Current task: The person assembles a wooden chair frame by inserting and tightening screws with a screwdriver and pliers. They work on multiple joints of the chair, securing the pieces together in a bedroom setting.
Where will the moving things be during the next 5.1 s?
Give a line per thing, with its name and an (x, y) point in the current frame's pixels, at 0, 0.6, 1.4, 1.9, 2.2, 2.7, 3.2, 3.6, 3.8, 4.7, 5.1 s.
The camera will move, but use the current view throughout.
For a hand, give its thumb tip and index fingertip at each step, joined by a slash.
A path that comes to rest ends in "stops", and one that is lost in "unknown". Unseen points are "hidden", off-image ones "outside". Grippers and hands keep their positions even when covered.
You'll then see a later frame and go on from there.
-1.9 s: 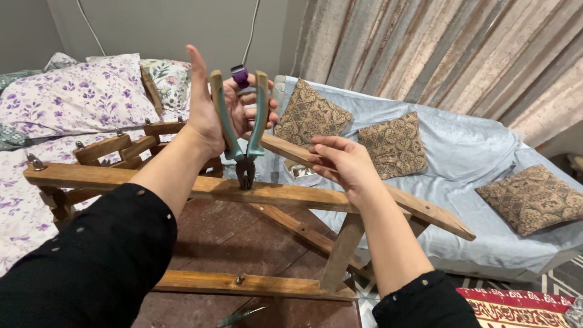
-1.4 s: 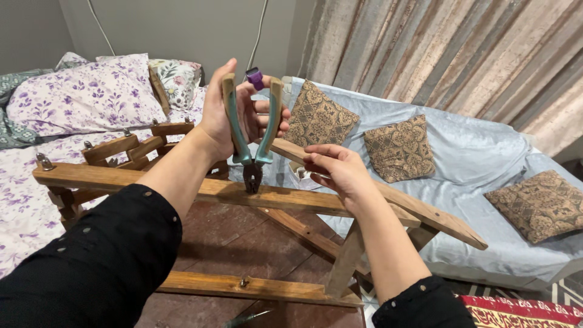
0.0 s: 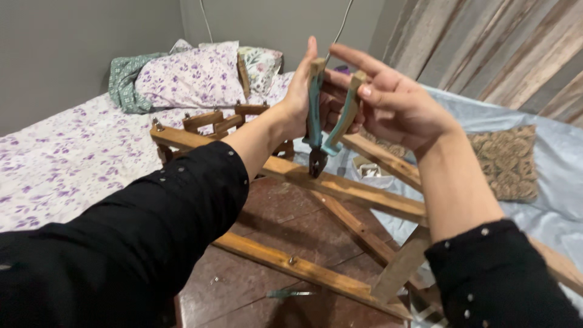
teal and tan pliers: (324, 137) (323, 134) (331, 130) (329, 131) (324, 129) (327, 135) (324, 131) (317, 130) (315, 131) (320, 128) (319, 126)
left hand: (304, 35)/(363, 90) (294, 60)/(316, 76) (289, 66)/(332, 80) (298, 41)/(351, 79) (325, 34)/(351, 99) (323, 53)/(364, 82) (283, 36)/(340, 75) (299, 25)/(365, 74) (301, 30)/(366, 75) (312, 55)/(344, 69) (312, 56)/(325, 75)
right hand: (366, 92)/(335, 48) (354, 91)/(330, 50) (311, 77)/(369, 55) (361, 76)/(361, 55) (354, 91)/(343, 54) (332, 95)/(345, 64) (307, 90)/(371, 67) (345, 83)/(328, 84) (339, 90)/(324, 87) (361, 71)/(334, 68) (382, 68)/(340, 61)

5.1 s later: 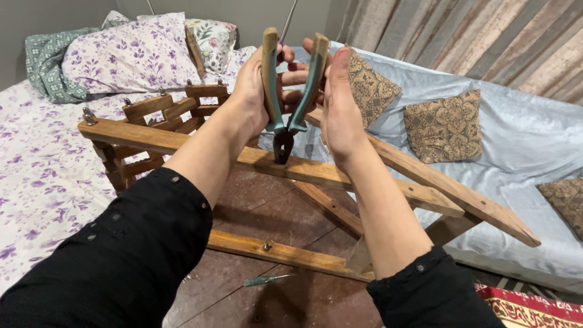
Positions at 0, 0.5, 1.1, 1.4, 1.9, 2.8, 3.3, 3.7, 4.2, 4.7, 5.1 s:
teal and tan pliers: (286, 117) (283, 118) (282, 119) (287, 124) (291, 111) (290, 126) (248, 253) (226, 305) (233, 304) (224, 311) (224, 311)
small metal nut: hidden hidden hidden hidden hidden (298, 161) (298, 161) (298, 161) (298, 161) (273, 158) (261, 150)
left hand: (272, 40)/(288, 61) (277, 40)/(317, 65) (295, 35)/(318, 85) (289, 32)/(323, 76) (235, 19)/(287, 44) (201, 16)/(246, 30) (143, 166)/(170, 174) (140, 299)/(158, 283) (166, 284)/(168, 293) (194, 156)/(188, 136) (235, 114)/(227, 117)
right hand: (348, 54)/(302, 45) (333, 62)/(314, 40) (318, 76)/(282, 23) (311, 83)/(290, 27) (268, 65)/(286, 15) (346, 76)/(357, 30) (292, 202)/(279, 175) (264, 269)/(247, 248) (297, 140)/(286, 130) (284, 162)/(280, 154) (283, 153)/(281, 136)

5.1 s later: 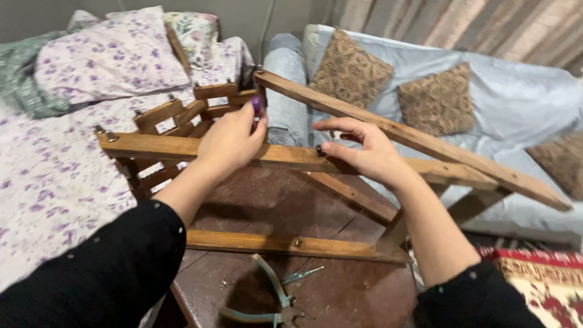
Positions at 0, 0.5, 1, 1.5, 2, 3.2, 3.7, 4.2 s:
left hand: (265, 115)/(255, 118) (268, 116)/(262, 128) (273, 121)/(262, 123) (270, 124)/(259, 125) (268, 126)/(255, 128) stops
right hand: (323, 148)/(316, 132) (323, 153)/(312, 146) (327, 150)/(318, 145) (326, 150)/(318, 143) (325, 151)/(321, 149) (325, 146)/(328, 131) (329, 129)/(325, 130) (348, 133)/(331, 131)

